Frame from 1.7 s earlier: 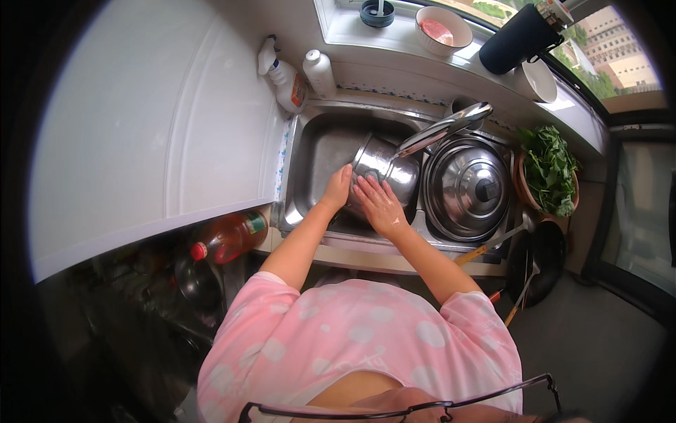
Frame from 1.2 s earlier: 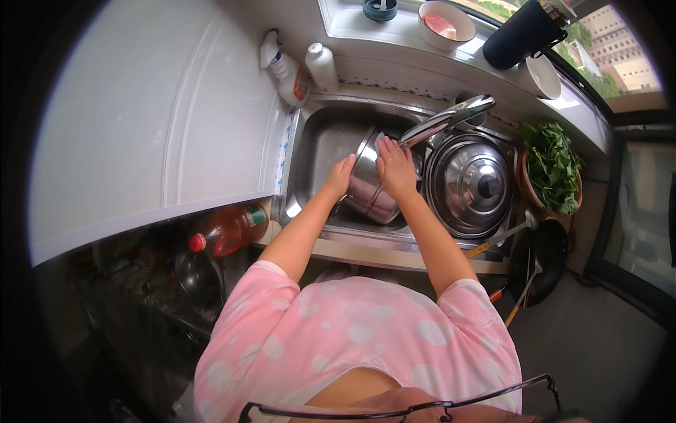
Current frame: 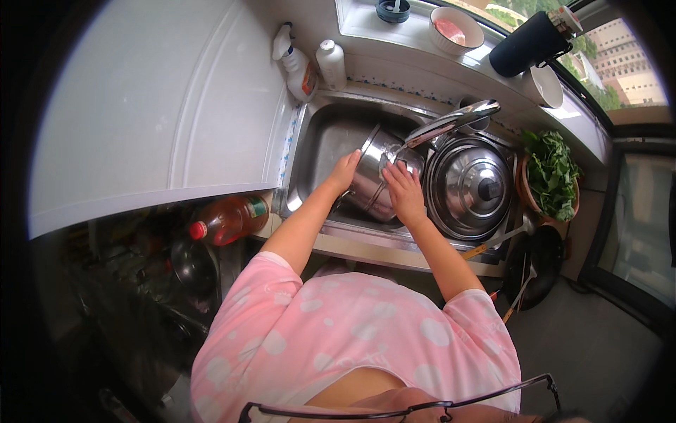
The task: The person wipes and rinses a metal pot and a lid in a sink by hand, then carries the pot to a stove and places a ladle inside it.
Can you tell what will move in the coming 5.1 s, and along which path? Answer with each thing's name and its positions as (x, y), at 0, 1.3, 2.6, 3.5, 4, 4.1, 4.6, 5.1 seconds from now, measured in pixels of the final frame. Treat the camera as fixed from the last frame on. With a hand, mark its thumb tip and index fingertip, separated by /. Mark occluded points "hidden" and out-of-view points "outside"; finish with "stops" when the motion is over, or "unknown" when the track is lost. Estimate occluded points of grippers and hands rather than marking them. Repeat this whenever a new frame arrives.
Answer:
gray scouring cloth: (397, 163) (379, 164) (371, 191) (366, 150) (409, 169) (412, 164) (388, 148) (400, 148)
left hand: (358, 152)/(364, 159) (361, 151)/(370, 156) (343, 163)/(353, 169) (350, 196)/(346, 187) (350, 170)/(348, 154) (353, 158)/(348, 142) (376, 154)/(366, 138) (369, 174)/(357, 145)
right hand: (392, 187)/(387, 172) (377, 193)/(369, 173) (382, 209)/(372, 196) (365, 168)/(364, 150) (419, 171)/(417, 161) (423, 166)/(422, 155) (388, 158)/(388, 144) (393, 160)/(393, 145)

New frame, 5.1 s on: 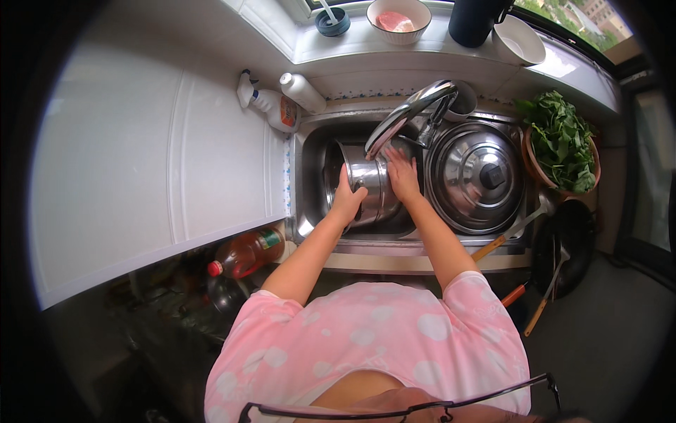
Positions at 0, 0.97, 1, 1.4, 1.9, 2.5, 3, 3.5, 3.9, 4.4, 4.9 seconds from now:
stainless steel pot: (370, 184) (365, 186) (365, 186) (367, 185) (363, 182) (365, 182) (364, 180) (361, 181) (355, 182) (353, 177) (372, 187)
gray scouring cloth: (393, 154) (379, 157) (379, 154) (353, 163) (385, 162) (379, 144) (378, 146) (395, 155) (376, 174) (373, 156) (386, 159)
left hand: (364, 189)/(348, 163) (354, 205)/(344, 172) (353, 206)/(344, 172) (356, 196)/(351, 164) (372, 163)/(367, 152) (373, 151)/(363, 140) (370, 143)/(361, 141) (370, 148)/(363, 143) (352, 126)/(352, 126) (315, 157)/(327, 154) (340, 174)/(347, 170)
right hand: (389, 168)/(386, 153) (378, 172)/(375, 157) (382, 165)/(378, 153) (362, 175)/(357, 161) (383, 185)/(383, 165) (379, 159)/(381, 144) (375, 164)/(377, 146) (391, 170)/(393, 155) (363, 189)/(360, 171) (372, 172)/(372, 156) (388, 165)/(387, 153)

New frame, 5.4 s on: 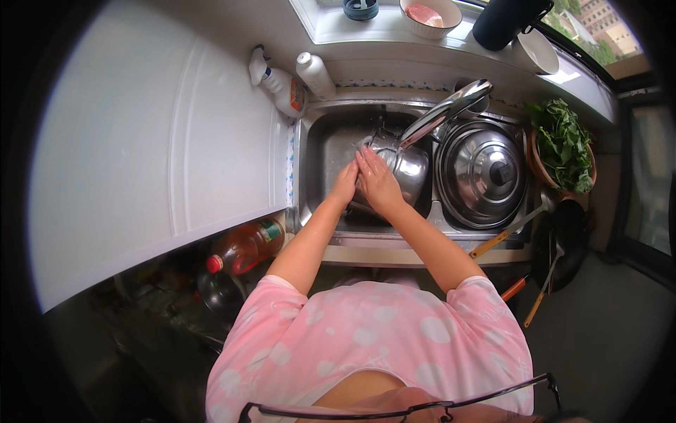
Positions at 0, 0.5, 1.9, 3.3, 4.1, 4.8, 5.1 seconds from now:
gray scouring cloth: (364, 151) (383, 131) (382, 137) (419, 155) (387, 134) (391, 125) (390, 127)
right hand: (363, 175)/(362, 154) (376, 154)/(381, 134) (384, 153)/(378, 138) (415, 165)/(422, 150) (383, 156)/(379, 145) (385, 141)/(383, 134) (383, 144)/(379, 137)

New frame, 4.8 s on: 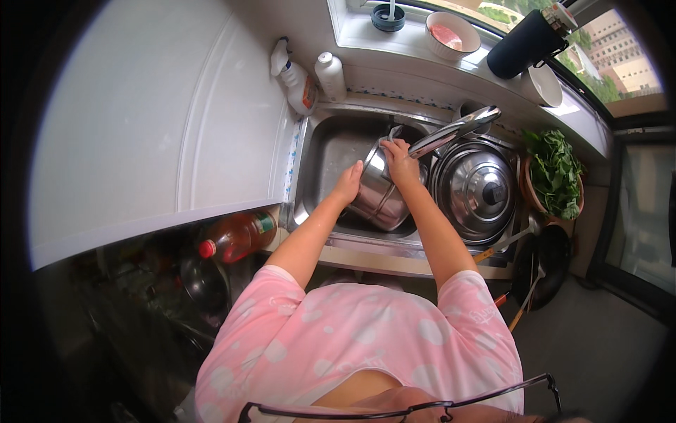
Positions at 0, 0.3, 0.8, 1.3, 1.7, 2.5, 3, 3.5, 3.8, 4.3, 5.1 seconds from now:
stainless steel pot: (386, 186) (387, 186) (386, 186) (386, 185) (387, 184) (375, 189) (376, 190) (370, 184) (365, 182) (380, 181) (387, 187)
gray scouring cloth: (393, 135) (392, 137) (393, 144) (392, 145) (388, 168) (419, 173) (420, 181) (412, 172) (411, 168) (404, 184) (413, 190)
left hand: (359, 162)/(365, 170) (361, 162)/(367, 169) (359, 162)/(367, 168) (355, 168)/(370, 174) (364, 209)/(364, 206) (386, 182)/(375, 176) (395, 170)/(384, 169) (346, 185)/(348, 181) (371, 143)/(358, 128) (366, 160)/(368, 153) (380, 161)/(379, 151)
right hand: (386, 150)/(384, 142) (383, 152)/(380, 145) (383, 161)/(378, 152) (386, 163)/(377, 154) (376, 184)/(366, 174) (411, 183)/(409, 172) (409, 193)/(408, 182) (402, 183)/(401, 173) (398, 181)/(396, 172) (401, 190)/(405, 183) (412, 194)/(416, 191)

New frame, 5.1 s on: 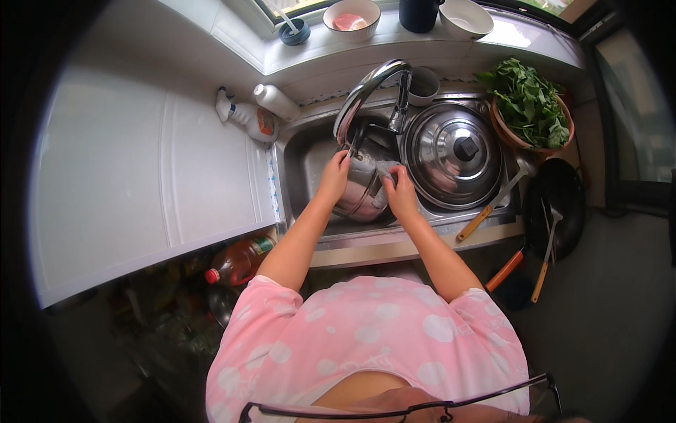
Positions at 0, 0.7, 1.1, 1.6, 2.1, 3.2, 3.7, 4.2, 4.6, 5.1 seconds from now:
stainless steel pot: (361, 180) (349, 183) (347, 180) (346, 180) (346, 180) (342, 178) (339, 177) (341, 176) (350, 182) (350, 179)
gray scouring cloth: (386, 174) (363, 172) (369, 168) (378, 171) (381, 156) (365, 156) (361, 154) (375, 168) (379, 163) (378, 158)
left hand: (347, 158)/(345, 150) (339, 182)/(342, 174) (340, 184)/(344, 175) (342, 189)/(346, 178) (338, 193)/(342, 184) (346, 180)/(350, 168) (344, 173)/(347, 163) (344, 170)/(348, 161) (348, 166)/(351, 159) (364, 186)/(359, 157)
right hand: (386, 179)/(389, 174) (360, 172)/(360, 159) (363, 182)/(357, 171) (380, 186)/(372, 172) (383, 151)/(384, 144) (366, 149)/(362, 158) (360, 149)/(360, 156) (378, 146)/(370, 151) (377, 173)/(379, 165) (373, 165)/(372, 156)

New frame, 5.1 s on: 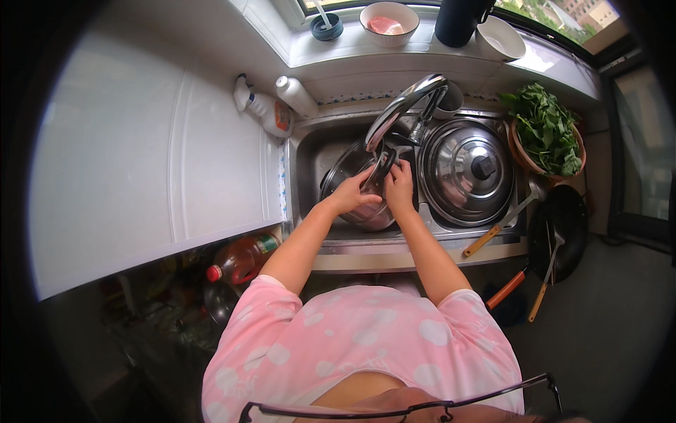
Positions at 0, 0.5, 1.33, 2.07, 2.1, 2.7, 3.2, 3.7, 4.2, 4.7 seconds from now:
gray scouring cloth: (395, 167) (388, 170) (395, 171) (390, 174) (390, 174) (398, 165) (380, 183) (388, 184) (390, 176) (386, 166)
left hand: (378, 194)/(375, 164) (372, 190)/(373, 160) (374, 170)/(372, 154) (377, 162)/(372, 164) (377, 162)/(372, 164) (355, 169)/(360, 176) (351, 172)/(352, 176) (350, 172)/(351, 176) (346, 178)/(348, 185) (351, 179)/(350, 187)
right hand: (388, 173)/(389, 164) (381, 175)/(380, 169) (396, 174)/(397, 164) (390, 188)/(387, 178) (390, 188)/(387, 179) (393, 179)/(398, 169) (373, 198)/(367, 183) (385, 199)/(385, 188) (389, 182)/(391, 175) (388, 168)/(387, 157)

